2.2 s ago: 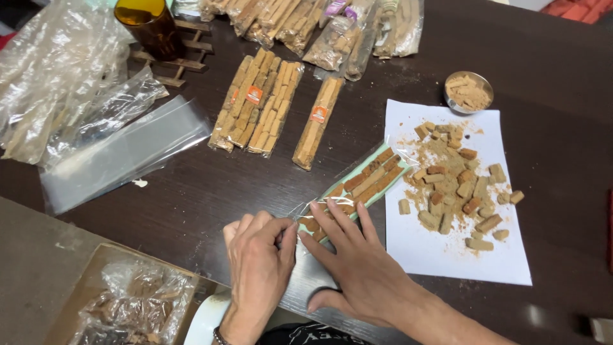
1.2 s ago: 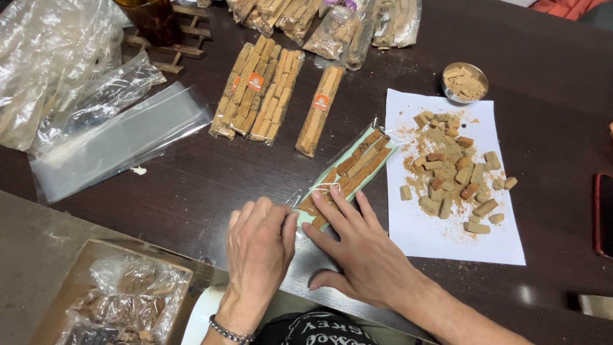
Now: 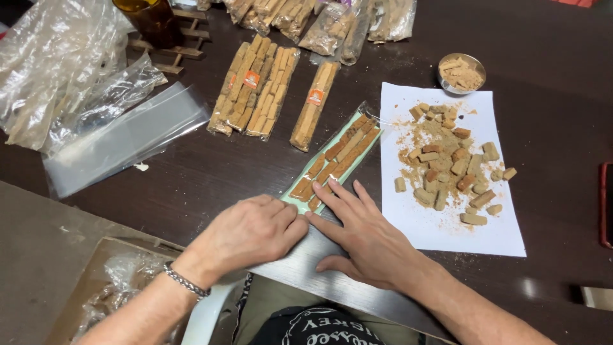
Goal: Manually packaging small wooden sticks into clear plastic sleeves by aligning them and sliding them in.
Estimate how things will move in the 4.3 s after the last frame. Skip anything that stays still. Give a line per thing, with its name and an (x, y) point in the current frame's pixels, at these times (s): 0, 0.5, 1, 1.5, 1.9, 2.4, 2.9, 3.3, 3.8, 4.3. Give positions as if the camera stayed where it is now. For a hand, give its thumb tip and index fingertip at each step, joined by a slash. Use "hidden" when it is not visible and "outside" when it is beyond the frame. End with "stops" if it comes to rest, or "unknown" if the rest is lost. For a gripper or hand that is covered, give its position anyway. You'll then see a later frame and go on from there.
clear plastic sleeve of wooden sticks: (334, 163) (340, 160) (340, 159) (341, 158) (342, 156) (345, 155) (344, 156) (340, 158) stops
folded green paper strip: (331, 167) (337, 163) (337, 161) (337, 160) (339, 159) (342, 157) (341, 159) (337, 161) (337, 164) (331, 172)
left hand: (288, 215)/(288, 229) (288, 209)/(291, 216) (295, 202)/(294, 210) (294, 208)/(309, 202) (300, 200)/(313, 201) (312, 204)/(311, 207) (307, 210)/(297, 221) (303, 213)/(296, 224) (304, 214)/(296, 228) (316, 238)/(289, 243)
right hand: (314, 268)/(305, 214) (316, 268)/(310, 212) (315, 264)/(313, 210) (316, 263)/(311, 209) (316, 264)/(315, 211) (316, 263)/(319, 213) (305, 254)/(302, 195) (302, 258)/(299, 192) stops

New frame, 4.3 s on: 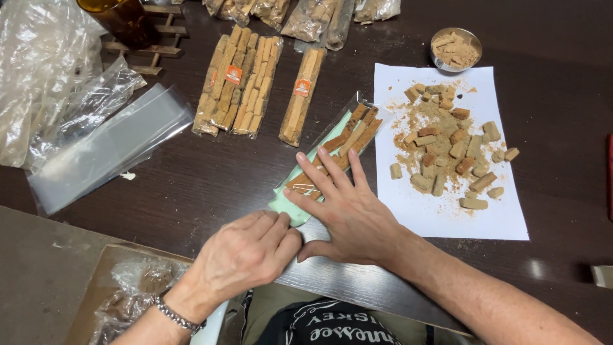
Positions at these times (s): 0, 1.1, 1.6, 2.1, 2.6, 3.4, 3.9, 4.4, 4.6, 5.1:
folded green paper strip: (321, 169) (306, 181) (309, 183) (304, 176) (305, 174) (278, 205) (244, 229) (159, 248) (119, 213) (140, 189)
left hand: (309, 239)/(282, 246) (279, 224)/(286, 220) (270, 227)/(280, 223) (277, 223)/(279, 220) (272, 227)/(278, 217) (224, 272)/(235, 250) (200, 298)/(201, 277) (97, 326)/(105, 307) (71, 285)/(69, 273) (191, 190)/(163, 171)
right hand: (294, 261)/(286, 192) (313, 209)/(298, 161) (318, 195)/(300, 161) (290, 198)/(293, 197) (292, 193)/(293, 193) (293, 192)/(292, 192) (293, 190)/(292, 191) (292, 191)/(288, 186) (313, 160)/(305, 145) (368, 111)/(357, 93)

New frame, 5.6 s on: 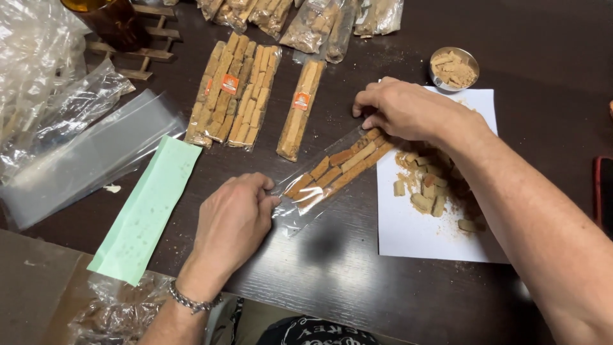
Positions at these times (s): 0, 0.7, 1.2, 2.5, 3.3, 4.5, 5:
clear plastic sleeve of wooden sticks: (337, 170) (311, 209) (317, 209) (311, 212) (303, 227) stops
white paper sheet with wood pieces: (445, 172) (451, 185) (456, 182) stops
left hand: (274, 204)/(271, 192) (232, 209)/(229, 191) (304, 244)/(289, 187) (239, 215)/(239, 221) (232, 224)/(237, 223) (230, 245)/(239, 232) (251, 214)/(250, 209)
right hand: (362, 124)/(358, 117) (372, 159)/(357, 160) (386, 182)/(360, 185) (355, 177)/(357, 171) (372, 202)/(374, 206) (418, 278)/(409, 252) (339, 200)/(343, 186)

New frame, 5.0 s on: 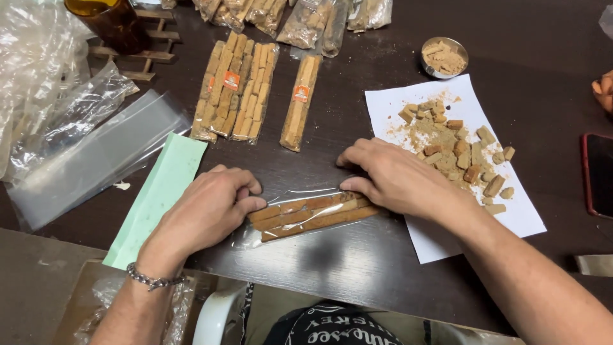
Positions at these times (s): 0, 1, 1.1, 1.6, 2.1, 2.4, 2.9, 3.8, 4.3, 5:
clear plastic sleeve of wooden sticks: (312, 214) (323, 219) (322, 219) (321, 223) (314, 224) (312, 223) (315, 223) stops
left hand: (258, 203)/(255, 199) (235, 209)/(238, 233) (243, 217)/(245, 227) (249, 221)/(250, 221) (272, 243)/(255, 223) (272, 241)/(257, 221) (348, 233)/(355, 217) (339, 235)/(357, 222) (348, 247)/(360, 246) (202, 290)/(216, 304)
right hand: (341, 185)/(344, 173) (382, 198)/(374, 193) (383, 198)/(378, 195) (383, 214)/(372, 204) (370, 237)/(373, 213) (371, 236)/(375, 215) (374, 236)/(377, 215) (383, 235)/(369, 210) (386, 238)/(374, 211) (387, 240)/(377, 210)

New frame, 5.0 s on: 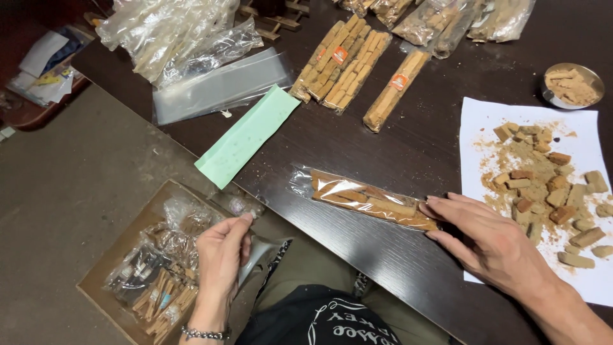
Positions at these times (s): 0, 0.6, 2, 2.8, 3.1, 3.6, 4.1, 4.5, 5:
left hand: (249, 219)/(255, 235) (258, 213)/(261, 220) (414, 205)/(390, 219) (414, 242)/(439, 211) (395, 256)/(447, 220) (410, 253)/(450, 225) (308, 196)/(313, 168) (311, 206)/(314, 194) (305, 200)/(303, 202)
right hand: (431, 238)/(431, 204) (432, 235)/(432, 203) (434, 234)/(438, 187) (432, 236)/(445, 190) (435, 233)/(444, 189) (433, 235)/(437, 195) (443, 228)/(446, 187) (352, 238)/(353, 190) (345, 219)/(329, 197)

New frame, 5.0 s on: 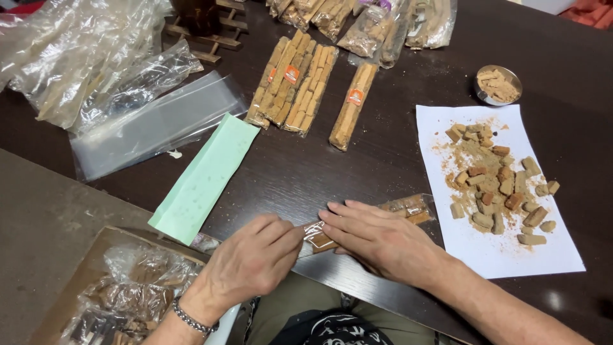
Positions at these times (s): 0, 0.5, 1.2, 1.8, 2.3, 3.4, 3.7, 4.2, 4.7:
clear plastic sleeve of wooden sticks: (360, 223) (367, 222) (358, 213) (358, 207) (375, 206) (380, 213) stops
left hand: (302, 242)/(298, 243) (307, 248)/(301, 251) (317, 257)/(307, 271) (329, 272)/(324, 275) (382, 280)/(377, 286) (380, 313)/(385, 286) (356, 282)/(365, 274) (379, 292)/(378, 289) (396, 295)/(397, 290)
right hand: (342, 248)/(321, 229) (345, 250)/(334, 216) (366, 239)/(337, 226) (360, 248)/(334, 230) (397, 295)/(379, 244) (391, 247)/(366, 231) (393, 243)/(367, 233) stops

